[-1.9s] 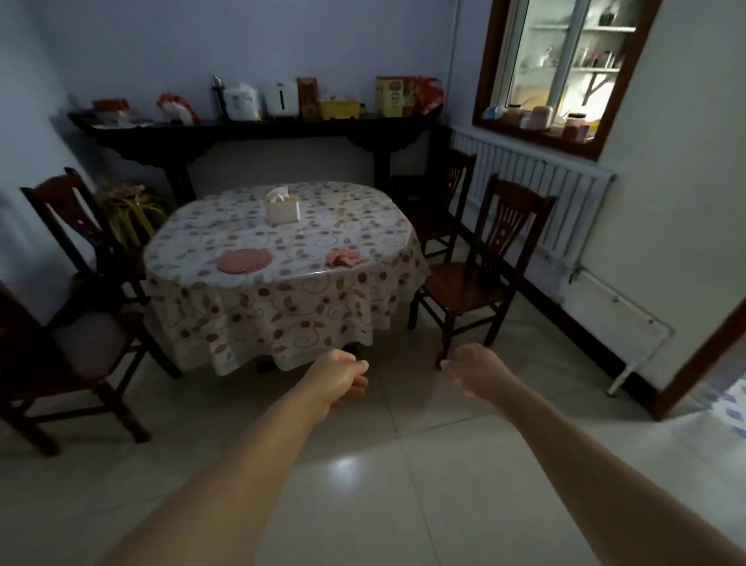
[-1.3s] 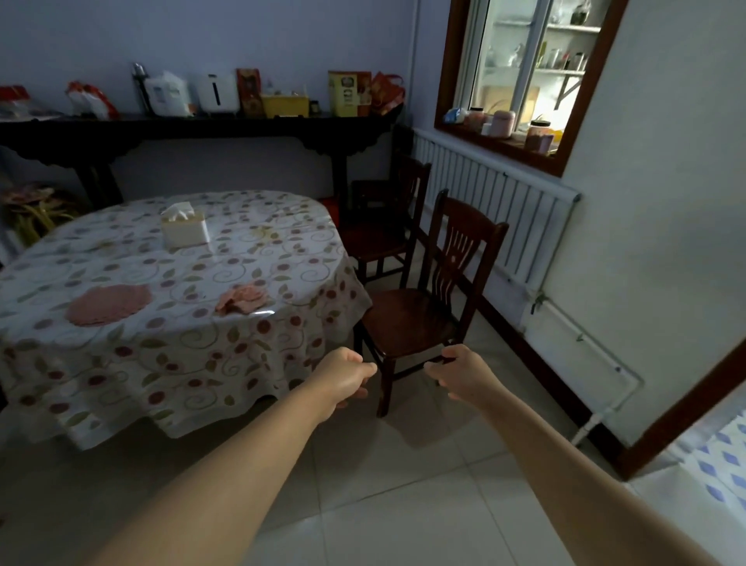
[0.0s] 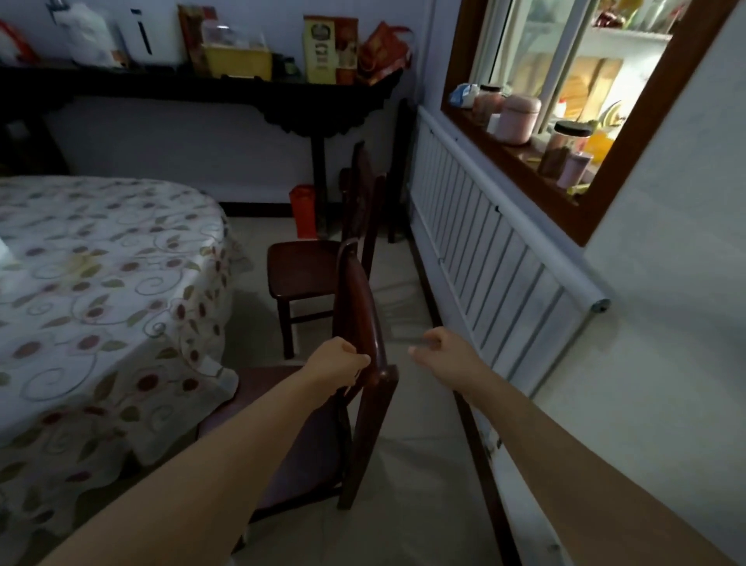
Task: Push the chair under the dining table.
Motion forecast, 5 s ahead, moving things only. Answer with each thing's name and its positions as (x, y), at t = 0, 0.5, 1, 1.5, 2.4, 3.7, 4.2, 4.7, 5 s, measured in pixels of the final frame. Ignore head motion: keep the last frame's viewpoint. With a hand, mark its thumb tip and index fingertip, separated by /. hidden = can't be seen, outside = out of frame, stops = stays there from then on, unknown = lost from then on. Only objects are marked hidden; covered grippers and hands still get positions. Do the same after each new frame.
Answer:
dark wooden dining chair: (338, 414) (343, 392) (325, 405) (293, 401) (178, 397) (190, 386) (189, 373) (181, 382) (179, 379)
left hand: (365, 357)/(363, 363) (380, 322)/(369, 316) (378, 332)/(368, 325) (306, 327)/(293, 323) (112, 296)/(85, 288) (150, 336)/(130, 323) (152, 326)/(131, 309) (137, 335)/(115, 318) (137, 333)/(116, 313)
right hand: (408, 345)/(423, 332) (388, 304)/(366, 284) (373, 313)/(367, 301) (300, 299)/(288, 290) (144, 275)/(121, 254) (183, 281)/(162, 277) (183, 269)/(170, 259) (166, 277)/(158, 267) (173, 274)/(160, 265)

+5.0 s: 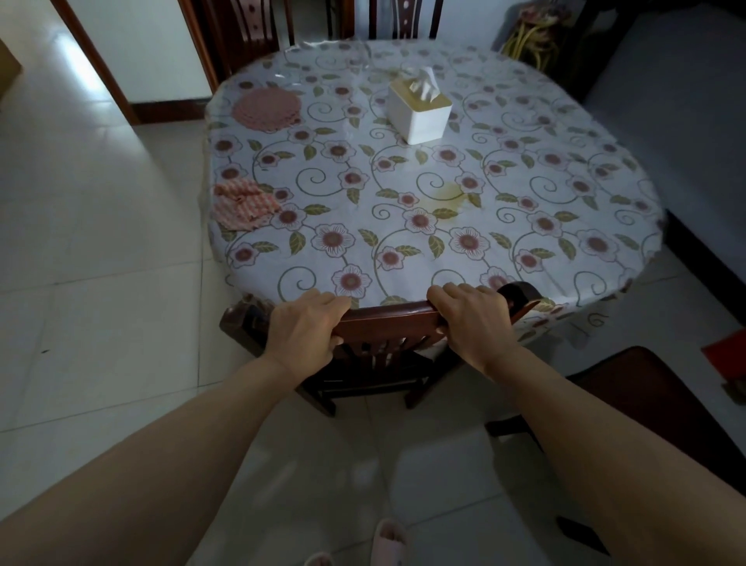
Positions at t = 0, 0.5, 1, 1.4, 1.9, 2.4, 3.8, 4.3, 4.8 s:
dark wooden dining chair: (382, 354) (382, 353) (405, 360) (378, 355) stops
dark wooden dining chair: (664, 420) (664, 420) (664, 420) (664, 420) (664, 420) (664, 420) outside (714, 354) (603, 326)
left hand: (330, 351)/(337, 318) (341, 326)/(338, 304) (420, 369)/(420, 322) (620, 509)/(615, 449) outside outside outside outside (659, 309)/(679, 283)
right hand: (444, 327)/(442, 309) (436, 334)/(440, 298) (513, 404)/(523, 343) outside/(733, 492) outside outside outside outside (735, 320)/(738, 276)

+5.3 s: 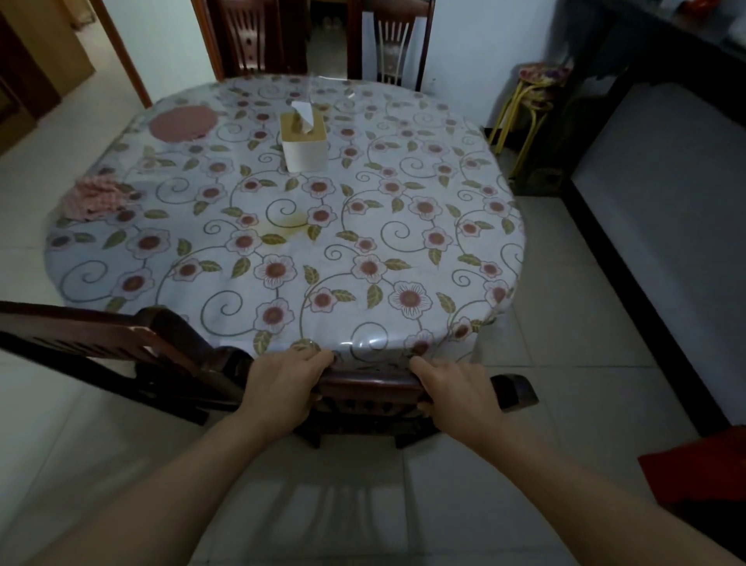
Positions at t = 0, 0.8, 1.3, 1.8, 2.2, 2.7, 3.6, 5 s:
dark wooden dining chair: (367, 406) (373, 411) (378, 395) (377, 394) (377, 402) (389, 398) (391, 366) (527, 365)
left hand: (308, 403)/(321, 366) (311, 408)/(322, 378) (311, 396)/(322, 367) (315, 388)/(323, 361) (323, 388)/(324, 369) (323, 388)/(330, 369) (334, 347)/(336, 331) (614, 269)/(583, 251)
right hand: (425, 419)/(424, 381) (434, 426)/(432, 386) (431, 389)/(427, 360) (434, 391)/(430, 357) (431, 404)/(436, 367) (473, 405)/(473, 382) (466, 368)/(468, 342) (656, 303)/(667, 262)

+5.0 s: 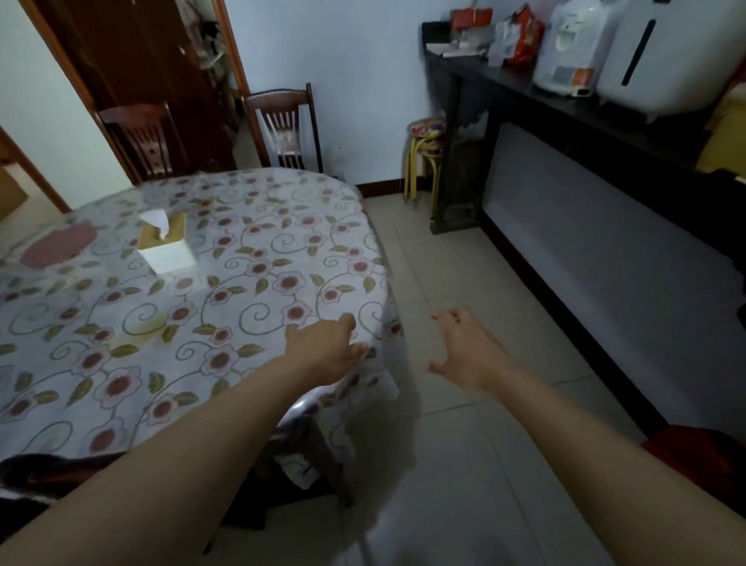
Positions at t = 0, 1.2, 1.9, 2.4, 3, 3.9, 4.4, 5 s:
left hand: (367, 338)/(352, 322) (415, 140)/(403, 139) (367, 95)/(357, 96) (342, 84)/(332, 86) (307, 81)/(297, 86) (298, 96)/(288, 98) (282, 97)/(276, 98) (276, 108)/(272, 106)
right hand: (420, 361)/(433, 316) (438, 142)/(433, 125) (382, 97)/(375, 84) (352, 84)/(341, 72) (317, 78)/(306, 73) (280, 96)/(266, 88) (264, 98)/(261, 98) (264, 106)/(255, 103)

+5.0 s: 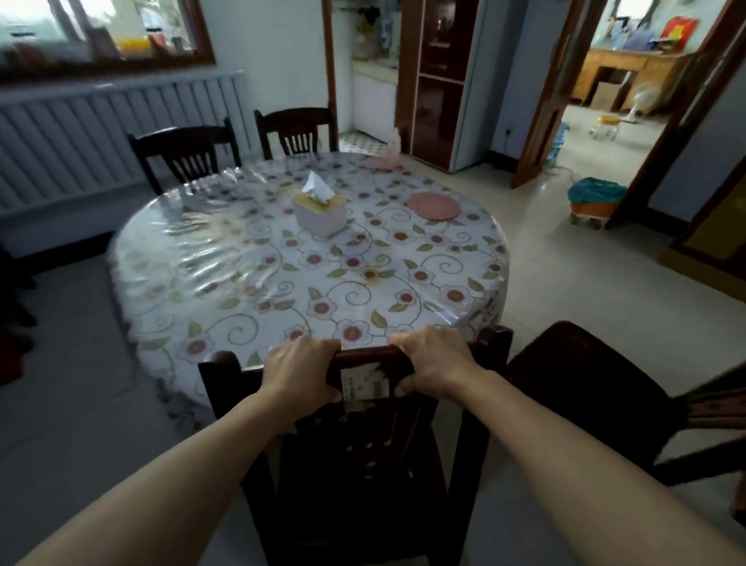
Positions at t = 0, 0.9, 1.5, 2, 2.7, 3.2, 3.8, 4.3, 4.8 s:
dark wooden chair with white label: (367, 438) (352, 417) (351, 416) (357, 407) (340, 396) (414, 366) stops
dark wooden chair with two stickers: (635, 403) (635, 403) (635, 403) (635, 403) (635, 403) (635, 403) (695, 412) (695, 411) (701, 385)
left hand: (341, 388)/(333, 355) (324, 408)/(320, 380) (317, 405)/(314, 385) (332, 384)/(323, 369) (454, 369)/(443, 337) (638, 356)/(628, 328) outside outside outside
right hand: (391, 389)/(395, 353) (392, 374)/(377, 358) (403, 356)/(392, 347) (408, 349)/(391, 333) (506, 397)/(498, 345) (704, 370)/(693, 332) outside outside outside

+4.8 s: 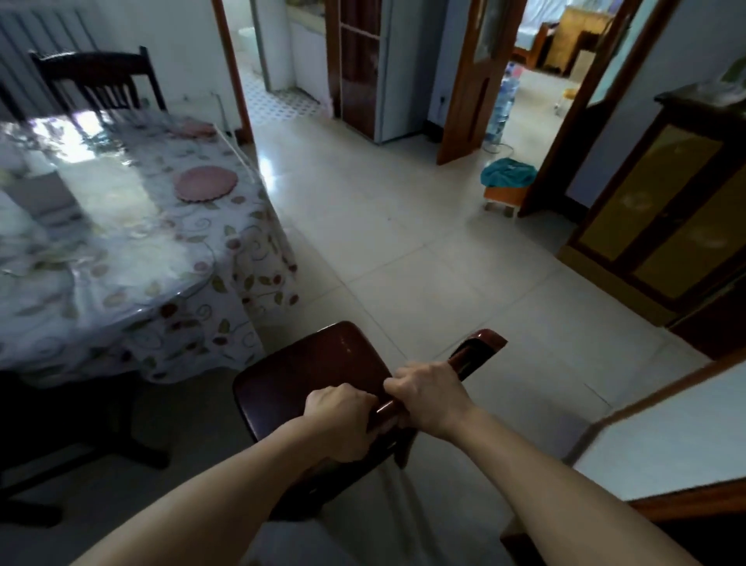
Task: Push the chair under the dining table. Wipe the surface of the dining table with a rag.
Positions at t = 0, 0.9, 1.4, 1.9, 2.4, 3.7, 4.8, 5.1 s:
dark wooden chair with two stickers: (361, 426) (235, 318) (150, 289) (131, 311) (134, 297) (149, 285) hidden hidden
left hand: (377, 428)/(373, 414) (197, 274)/(188, 249) (117, 274)/(97, 253) (99, 333)/(79, 309) (98, 315)/(77, 299) (156, 238)/(143, 227) (314, 119)/(298, 113) (291, 95)/(275, 92)
right hand: (411, 429)/(407, 409) (249, 270)/(251, 235) (179, 263)/(166, 230) (173, 306)/(149, 275) (194, 279)/(177, 262) (189, 231)/(193, 200) (333, 116)/(326, 95) (311, 96)/(302, 78)

